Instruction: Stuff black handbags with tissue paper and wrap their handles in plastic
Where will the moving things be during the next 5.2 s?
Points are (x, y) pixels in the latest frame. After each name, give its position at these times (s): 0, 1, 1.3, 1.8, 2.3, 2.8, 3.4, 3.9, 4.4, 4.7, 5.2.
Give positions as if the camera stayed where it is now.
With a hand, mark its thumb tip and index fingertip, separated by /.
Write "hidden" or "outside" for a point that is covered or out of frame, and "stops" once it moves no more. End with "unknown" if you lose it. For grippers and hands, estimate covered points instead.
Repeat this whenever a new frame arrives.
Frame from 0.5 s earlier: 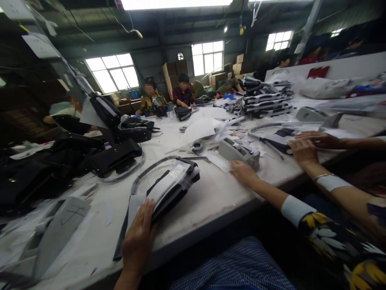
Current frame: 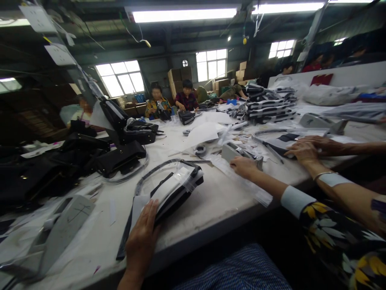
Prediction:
black handbag wrapped in white paper: (169, 193) (162, 184) (167, 185) (183, 179) (190, 193) stops
clear plastic strip: (235, 176) (197, 217) (193, 211) (193, 237) (194, 229) (198, 229) (157, 194) (182, 219) (186, 225) (193, 222) (193, 224)
left hand: (154, 221)/(156, 202) (152, 208)/(143, 192) (154, 208)/(146, 193) (167, 201)/(171, 185) (177, 218)/(185, 204) (179, 218)/(185, 204) (180, 217)/(184, 204) (180, 220)/(177, 209) (179, 221)/(181, 208) stops
right hand: (231, 165)/(231, 167) (171, 200)/(168, 184) (186, 237)/(182, 207) (174, 222)/(168, 221) (164, 175)/(168, 175) (156, 175)/(158, 174) (147, 187)/(148, 186) (187, 217)/(174, 221) (175, 195)/(167, 190) (164, 194)/(171, 197) (167, 204)/(169, 208)

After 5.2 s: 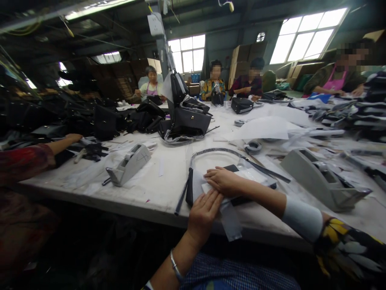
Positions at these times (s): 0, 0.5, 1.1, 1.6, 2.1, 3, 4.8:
clear plastic strip: (228, 214) (226, 214) (230, 224) (227, 220) (224, 220) (218, 193) (217, 192)
right hand: (208, 184)/(208, 188) (244, 240)/(233, 230) (231, 198)/(223, 190) (241, 239)/(231, 218) (236, 250)/(226, 245) (219, 183)/(213, 184) unknown

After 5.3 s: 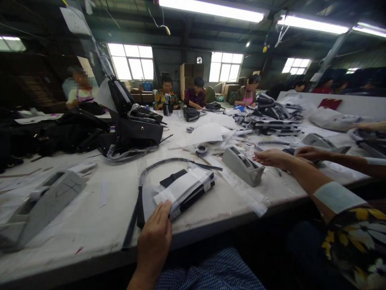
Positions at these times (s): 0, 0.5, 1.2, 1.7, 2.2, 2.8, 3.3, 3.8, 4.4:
left hand: (164, 219)/(170, 203) (164, 218)/(170, 202) (164, 220)/(170, 203) (163, 222)/(171, 202) (166, 223)/(171, 203) (171, 220)/(173, 204) (169, 223)/(173, 204) (165, 226)/(173, 204) (164, 228)/(173, 206)

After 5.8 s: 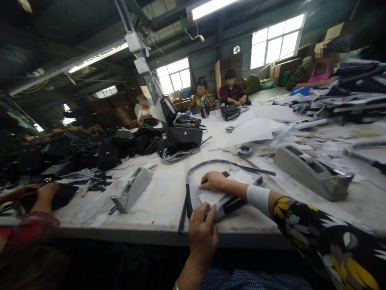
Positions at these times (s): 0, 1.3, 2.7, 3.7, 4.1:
black handbag wrapped in white paper: (222, 196) (218, 185) (219, 194) (221, 195) (213, 195)
coiled strap wrapped in plastic: (245, 151) (245, 151) (220, 143) (201, 141) (197, 150)
left hand: (208, 223)/(215, 206) (175, 172)/(181, 161) (226, 143)/(221, 147) (209, 136)/(205, 144) (206, 143)/(203, 147)
right hand: (200, 188)/(202, 185) (251, 148)/(247, 147) (227, 157)/(220, 152) (271, 174)/(267, 172) (282, 183)/(278, 185)

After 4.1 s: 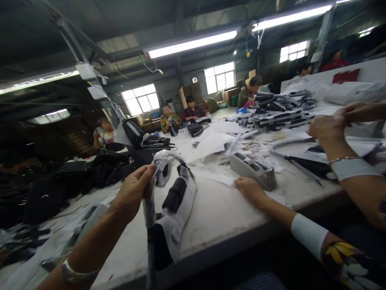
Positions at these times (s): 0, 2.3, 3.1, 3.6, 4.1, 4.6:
black handbag wrapped in white paper: (173, 214) (176, 195) (166, 214) (166, 218) stops
coiled strap wrapped in plastic: (162, 170) (159, 172) (163, 169) (163, 171) (170, 164) (172, 164)
short beige strip of tape: hidden hidden (214, 201) (190, 181) (169, 171) (160, 163)
left hand: (157, 165)/(160, 168) (149, 169)/(149, 170) (156, 165)/(159, 169) (155, 166)/(160, 174) (163, 168)/(166, 172) (167, 167)/(170, 170)
right hand: (238, 185)/(236, 188) (251, 150)/(249, 150) (223, 202)/(221, 198) (198, 187)/(198, 188) (171, 172)/(175, 176) (170, 171)/(170, 174)

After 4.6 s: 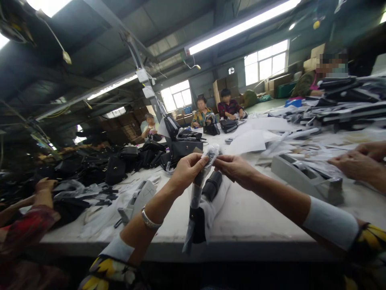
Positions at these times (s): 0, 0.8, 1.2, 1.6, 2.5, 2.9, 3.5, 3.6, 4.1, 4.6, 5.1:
black handbag wrapped in white paper: (207, 201) (209, 202) (209, 205) (209, 207) (212, 209) (220, 208) (210, 209) (213, 210) (219, 203) stops
coiled strap wrapped in plastic: (211, 155) (213, 152) (216, 154) (218, 158) (220, 158) (222, 157) (216, 159) (220, 159) (214, 167) stops
short beige strip of tape: (202, 153) (200, 152) (198, 153) (200, 151) (208, 159) hidden hidden hidden hidden hidden hidden
left hand: (212, 157)/(211, 160) (210, 159)/(207, 152) (211, 159)/(204, 150) (213, 162)/(210, 158) (211, 163)/(213, 161) (211, 172)/(210, 155) (213, 168)/(210, 158) (213, 169)/(212, 163) (219, 167)/(214, 164) (217, 166)/(213, 162) (216, 166)/(213, 162)
right hand: (212, 161)/(210, 164) (211, 157)/(207, 160) (214, 160)/(211, 161) (221, 166)/(216, 160) (216, 166)/(213, 164) (215, 164)/(220, 169) (217, 170)/(213, 165) (216, 170)/(212, 162) (291, 161)/(290, 160) (325, 159)/(328, 168) (341, 196)/(351, 199)

